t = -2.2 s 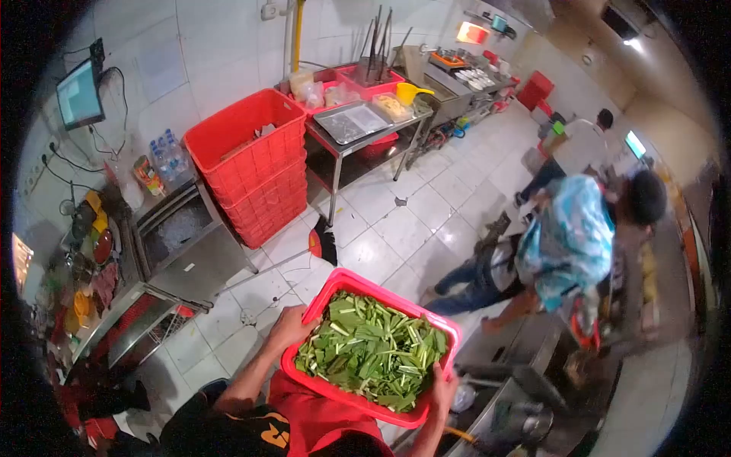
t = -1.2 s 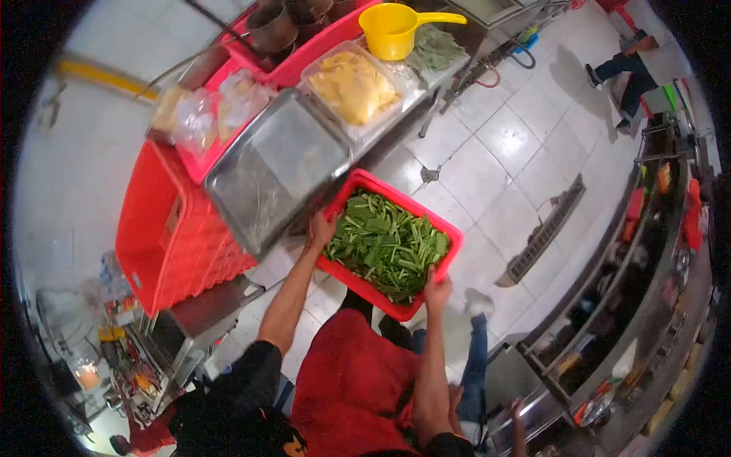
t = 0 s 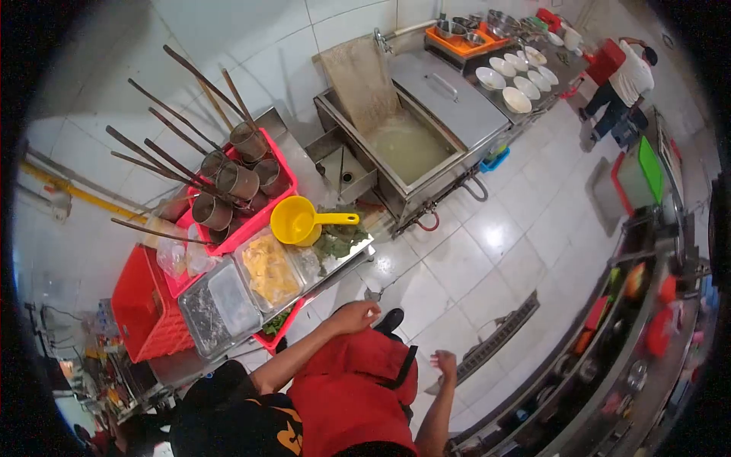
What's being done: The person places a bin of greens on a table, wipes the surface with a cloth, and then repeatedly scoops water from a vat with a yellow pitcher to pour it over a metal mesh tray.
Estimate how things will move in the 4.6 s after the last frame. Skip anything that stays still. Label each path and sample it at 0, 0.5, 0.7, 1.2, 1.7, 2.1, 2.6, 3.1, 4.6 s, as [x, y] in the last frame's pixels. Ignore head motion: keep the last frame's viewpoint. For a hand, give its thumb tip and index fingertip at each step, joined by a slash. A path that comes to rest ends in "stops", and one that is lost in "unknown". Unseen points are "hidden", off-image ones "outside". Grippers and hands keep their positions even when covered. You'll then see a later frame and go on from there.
yellow plastic scoop pitcher: [296, 221] [296, 227] [297, 232] [406, 132] [412, 139] [405, 158] [419, 131] [433, 127] [382, 136]
left hand: [375, 315]/[375, 310] [339, 223]/[346, 222] [346, 220]/[348, 220] [448, 173]/[441, 173] [441, 231]/[437, 242] [435, 257]/[429, 266] [417, 42]/[413, 36] [409, 46]/[408, 43] [432, 300]/[430, 311]
right hand: [438, 348]/[434, 349] [479, 253]/[475, 254] [472, 235]/[469, 237] [429, 151]/[425, 151] [433, 153]/[432, 151] [426, 155]/[432, 160] [446, 125]/[451, 139] [462, 115]/[466, 132] [406, 133]/[413, 137]

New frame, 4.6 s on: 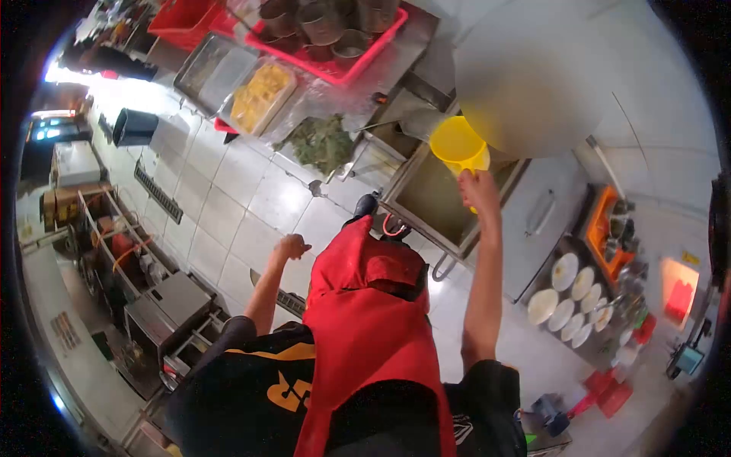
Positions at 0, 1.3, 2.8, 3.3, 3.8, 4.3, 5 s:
yellow plastic scoop pitcher: [459, 143] [472, 171] [416, 156] [413, 130] [459, 182] [446, 178] [427, 155]
green cloth: [320, 143] [313, 129] [301, 139] [305, 134] [308, 126] [309, 125] [305, 136]
left hand: [311, 248]/[301, 249] [313, 141]/[323, 118] [301, 143]/[307, 120] [307, 139]/[312, 117] [312, 134]/[316, 111] [312, 134]/[319, 111] [306, 143]/[312, 119]
right hand: [466, 173]/[464, 182] [452, 204]/[459, 201] [420, 181]/[421, 189] [391, 180]/[396, 175] [441, 209]/[447, 209] [455, 202]/[447, 216] [439, 183]/[438, 192]

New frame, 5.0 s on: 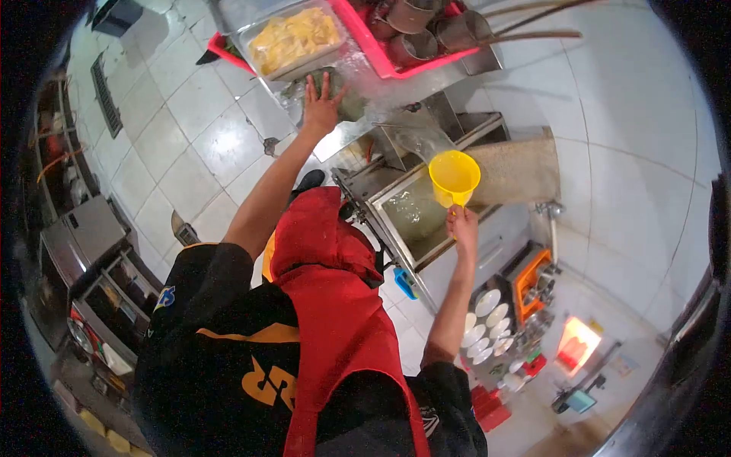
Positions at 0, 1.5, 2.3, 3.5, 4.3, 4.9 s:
yellow plastic scoop pitcher: [453, 176] [432, 183] [451, 174] [437, 194] [456, 195] [454, 164]
left hand: [328, 105]/[349, 84] [338, 99]/[356, 81] [330, 106]/[351, 82] [340, 109]/[355, 79] [355, 114]/[355, 84] [350, 113]/[349, 83]
right hand: [455, 205]/[450, 212] [432, 203]/[424, 216] [454, 205]/[450, 213] [414, 211]/[418, 215] [458, 228]/[446, 238] [449, 188]/[448, 196]

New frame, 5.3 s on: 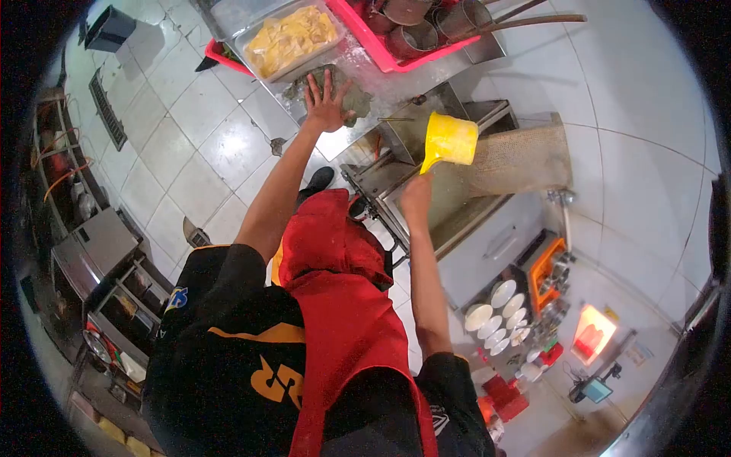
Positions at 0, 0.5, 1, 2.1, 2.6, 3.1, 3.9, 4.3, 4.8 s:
yellow plastic scoop pitcher: [450, 139] [444, 192] [443, 192] [455, 152] [460, 185] [426, 185] [454, 169] [452, 159] [471, 176]
right hand: [413, 181]/[421, 178] [421, 212]/[427, 214] [449, 221]/[441, 233] [417, 180]/[423, 183] [424, 215]/[432, 214] [426, 206]/[424, 218] [460, 205]/[455, 213] [438, 183]/[441, 187] [417, 210]/[430, 209]

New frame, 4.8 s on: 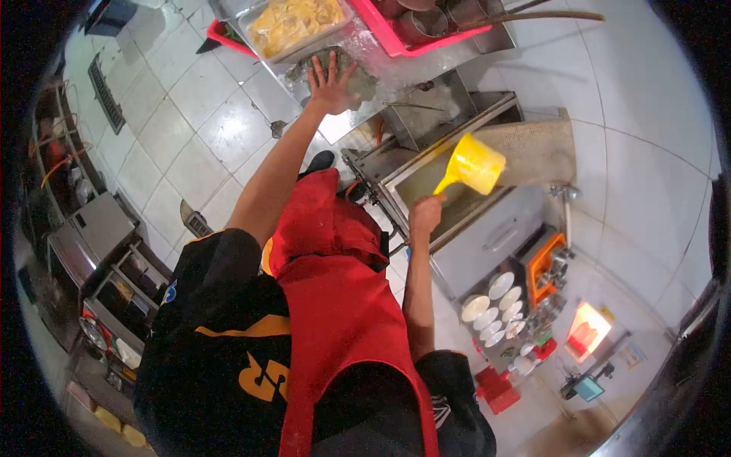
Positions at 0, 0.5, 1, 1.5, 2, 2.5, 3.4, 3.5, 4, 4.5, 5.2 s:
yellow plastic scoop pitcher: [476, 165] [437, 176] [450, 179] [462, 156] [464, 136] [468, 178] [486, 187] [500, 187] [517, 166] [494, 151] [498, 270]
perforated metal mesh tray: [530, 153] [530, 153] [530, 153] [530, 153] [530, 153] [530, 153] [530, 153] [530, 153] [535, 152] [525, 141] [519, 140]
green cloth: [336, 80] [335, 79] [334, 79] [334, 78] [336, 77] [339, 70] stops
right hand: [420, 197]/[433, 196] [422, 185]/[423, 196] [455, 214]/[446, 224] [469, 189]/[463, 202] [431, 164]/[436, 171] [426, 207]/[432, 206] [478, 220]/[469, 229] [490, 224]/[481, 233] [497, 178]/[492, 182] [453, 163]/[450, 163] [483, 314]/[476, 306]

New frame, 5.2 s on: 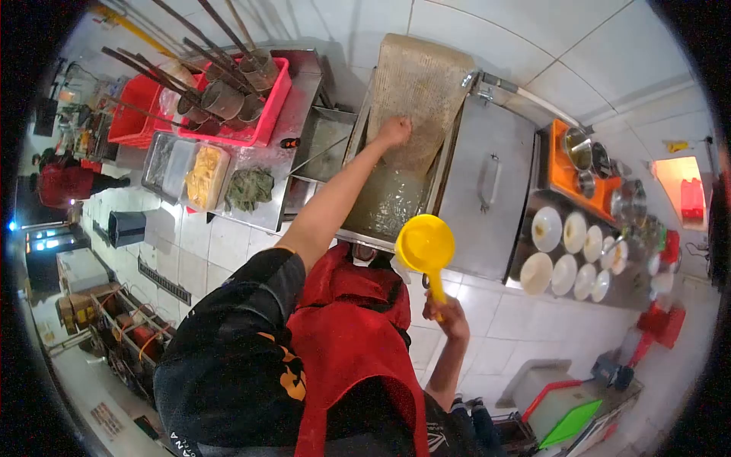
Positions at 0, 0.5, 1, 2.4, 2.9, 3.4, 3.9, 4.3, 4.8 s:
yellow plastic scoop pitcher: [425, 243] [476, 212] [438, 150] [379, 155] [339, 156] [315, 162] [311, 146] [402, 117] [377, 147]
perforated metal mesh tray: [417, 103] [395, 205] [387, 226] [382, 250] stops
left hand: [407, 123]/[405, 129] [373, 217]/[376, 207] [373, 243]/[373, 233] [331, 245]/[330, 235] [253, 211]/[240, 202] [256, 202]/[237, 198] [263, 190]/[242, 188] [267, 185]/[243, 183] unknown
right hand: [439, 301]/[428, 296] [466, 280]/[462, 266] [444, 192]/[440, 197] [399, 176]/[404, 191] [366, 174]/[372, 184] [326, 180]/[337, 181] [336, 188]/[340, 181] [408, 163]/[412, 153] [385, 165]/[394, 171]

